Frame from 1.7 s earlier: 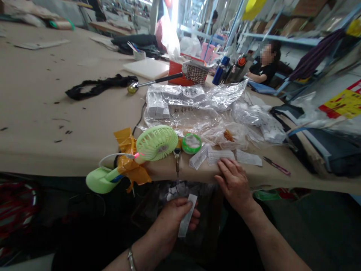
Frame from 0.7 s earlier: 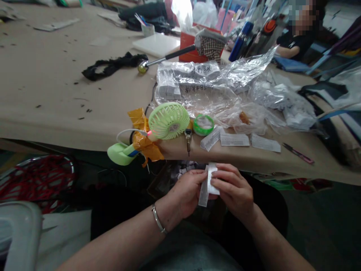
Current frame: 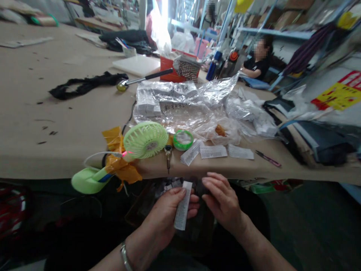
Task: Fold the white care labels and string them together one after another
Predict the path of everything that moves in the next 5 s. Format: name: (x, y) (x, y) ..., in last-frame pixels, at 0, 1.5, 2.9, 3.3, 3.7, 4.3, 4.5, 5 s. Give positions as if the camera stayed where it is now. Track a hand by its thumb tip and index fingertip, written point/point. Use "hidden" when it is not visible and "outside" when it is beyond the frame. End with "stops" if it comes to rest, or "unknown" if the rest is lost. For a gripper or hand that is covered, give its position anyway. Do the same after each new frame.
white care label: (183, 205) (178, 206) (179, 214) (174, 216) (169, 214) (165, 214) (166, 224) (170, 229)
white care label: (241, 153) (174, 218) hidden hidden hidden hidden hidden hidden
left hand: (191, 191)/(194, 191) (186, 189)/(186, 194) (187, 198)/(191, 204) (182, 197)/(186, 204) (177, 195)/(181, 201) (177, 198)/(178, 206) (180, 209)/(181, 218) (186, 215)/(184, 226)
right hand: (207, 194)/(204, 180) (184, 219)/(176, 222) (187, 205)/(184, 187) (181, 202)/(176, 188) (178, 193)/(179, 196) (172, 199)/(169, 187) (174, 218)/(165, 206) (174, 223)/(174, 214)

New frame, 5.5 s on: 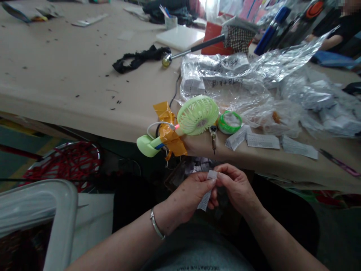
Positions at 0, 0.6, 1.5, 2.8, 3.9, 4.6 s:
white care label: (208, 190) (211, 167) (214, 159) hidden hidden hidden
white care label: hidden hidden (237, 137) (243, 148) (236, 179) (237, 184)
white care label: hidden hidden hidden (267, 138) (260, 158) (239, 192)
left hand: (221, 180)/(220, 190) (214, 168)/(217, 174) (212, 155)/(214, 163) (231, 168)/(234, 175) (240, 169)/(243, 170) (248, 174)/(250, 178)
right hand: (217, 175)/(216, 176) (215, 166)/(216, 170) (218, 157)/(216, 159) (244, 161)/(239, 158) (260, 168)/(254, 166) (237, 192)/(232, 196)

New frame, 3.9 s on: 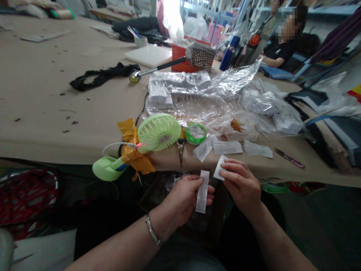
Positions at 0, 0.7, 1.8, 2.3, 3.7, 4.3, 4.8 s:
white care label: (202, 191) (199, 198) (200, 202) (192, 202) (189, 215) (189, 219) (185, 215)
white care label: (221, 168) (201, 206) hidden hidden hidden hidden hidden
white care label: hidden (258, 152) (259, 161) (190, 215) hidden hidden hidden
left hand: (207, 179)/(211, 180) (211, 185)/(213, 188) (204, 187)/(207, 191) (201, 190)/(198, 194) (202, 201)/(203, 209) (203, 204)/(203, 215) (200, 201)/(201, 206)
right hand: (223, 176)/(217, 176) (204, 204)/(200, 210) (258, 172)/(257, 170) (198, 213)/(192, 216) (197, 199)/(194, 188) (195, 206)/(189, 195) (195, 201)/(190, 187)

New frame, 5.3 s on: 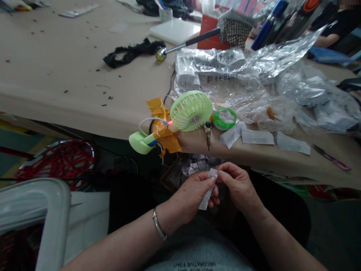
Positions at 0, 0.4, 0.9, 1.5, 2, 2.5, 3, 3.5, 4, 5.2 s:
white care label: (208, 189) (206, 165) (207, 158) (207, 154) (204, 164) (195, 162) hidden hidden hidden hidden
white care label: hidden hidden hidden hidden hidden (231, 134) (233, 139) (228, 168) (227, 172) (226, 178)
white care label: hidden hidden hidden hidden hidden hidden hidden (263, 134) (255, 147) hidden
white care label: hidden hidden hidden hidden hidden hidden hidden hidden (303, 141) (295, 148)
left hand: (219, 177)/(221, 183) (209, 168)/(214, 173) (204, 155)/(209, 160) (205, 151)/(208, 157) (201, 162)/(206, 167) (199, 171)/(203, 171) (214, 172)/(218, 177) (235, 160)/(236, 161) (233, 163)/(235, 165) (233, 168)/(233, 172)
right hand: (217, 172)/(217, 175) (212, 163)/(211, 167) (211, 155)/(210, 158) (212, 152)/(211, 155) (224, 161)/(222, 163) (235, 134)/(236, 122) (235, 151)/(229, 148) (243, 169)/(240, 157) (253, 159)/(248, 157) (278, 160)/(279, 152)

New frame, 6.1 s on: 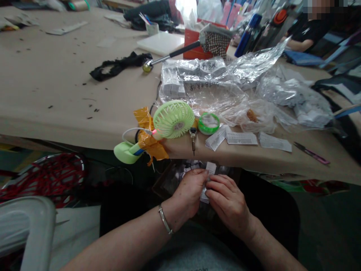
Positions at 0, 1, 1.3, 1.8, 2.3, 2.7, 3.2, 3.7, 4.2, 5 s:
white care label: (208, 181) (207, 197) (210, 204) (206, 199) (203, 201) (201, 202) (196, 197) (193, 193) (196, 194) (198, 196)
left hand: (215, 172)/(213, 177) (220, 186)/(221, 195) (224, 195)/(223, 206) (218, 190)/(218, 198) (215, 190)/(216, 196) (214, 191)/(216, 194) (207, 182)/(211, 185) (199, 178)/(204, 178) (202, 183)/(204, 183) (207, 191)/(211, 194)
right hand: (211, 195)/(204, 196) (214, 182)/(214, 182) (219, 201)/(206, 186) (214, 187)/(209, 172) (212, 188)/(207, 175) (210, 191)/(207, 173) (206, 190)/(210, 164) (193, 213)/(204, 180) (196, 213)/(203, 183) (203, 192)/(201, 171)

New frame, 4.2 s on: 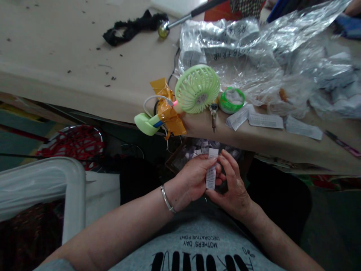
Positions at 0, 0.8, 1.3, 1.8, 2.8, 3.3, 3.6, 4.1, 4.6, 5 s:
white care label: (212, 169) (215, 170) (215, 170) (215, 165) (212, 139) (212, 137) (211, 135) hidden hidden hidden
white care label: hidden hidden hidden hidden hidden hidden (237, 114) (238, 116) (235, 146) (230, 155)
left hand: (218, 159)/(221, 160) (224, 166)/(228, 170) (224, 167)/(227, 173) (223, 163)/(226, 171) (210, 136)/(214, 142) (210, 134)/(213, 141) (210, 132)/(213, 139) (205, 147)/(209, 145) (233, 138)/(239, 145) (234, 146)/(236, 148)
right hand: (209, 186)/(221, 158) (221, 167)/(219, 148) (223, 165)/(220, 149) (221, 155)/(222, 159) (216, 137)/(215, 140) (216, 135)/(215, 138) (216, 135)/(214, 137) (236, 135)/(235, 123) (239, 160)/(231, 157) (249, 136)/(259, 119)

